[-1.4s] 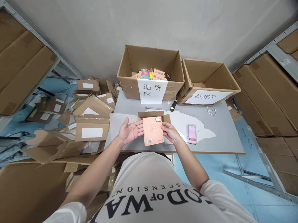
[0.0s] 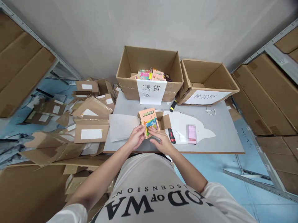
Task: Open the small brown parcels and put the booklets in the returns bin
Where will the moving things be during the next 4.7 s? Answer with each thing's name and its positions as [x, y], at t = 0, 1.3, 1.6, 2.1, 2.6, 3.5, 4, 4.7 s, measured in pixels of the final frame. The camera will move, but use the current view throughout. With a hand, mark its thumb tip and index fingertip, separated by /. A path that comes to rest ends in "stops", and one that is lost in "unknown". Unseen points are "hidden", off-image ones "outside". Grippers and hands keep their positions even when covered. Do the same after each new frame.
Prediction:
pink booklet with colorful cover: [149, 122] [168, 81] [160, 75] [158, 76] [158, 76] [158, 76] [158, 76] hidden
small open brown cardboard box: [158, 122] [158, 122] [158, 122] [158, 122] [151, 124] [133, 128] [78, 139] [35, 129]
white wrapping sheet: [122, 127] [122, 127] [122, 127] [122, 127] [115, 129] [107, 140] [104, 150] [63, 152]
left hand: [145, 126]/[150, 124] [142, 132]/[142, 126] [139, 134]/[139, 128] [130, 131]/[130, 127] [132, 126]/[137, 128] [119, 135]/[123, 140] [78, 149]/[84, 149] [43, 171]/[59, 161]
right hand: [150, 141]/[147, 132] [172, 88]/[173, 86] [162, 74]/[162, 74] [164, 73]/[166, 69] unknown

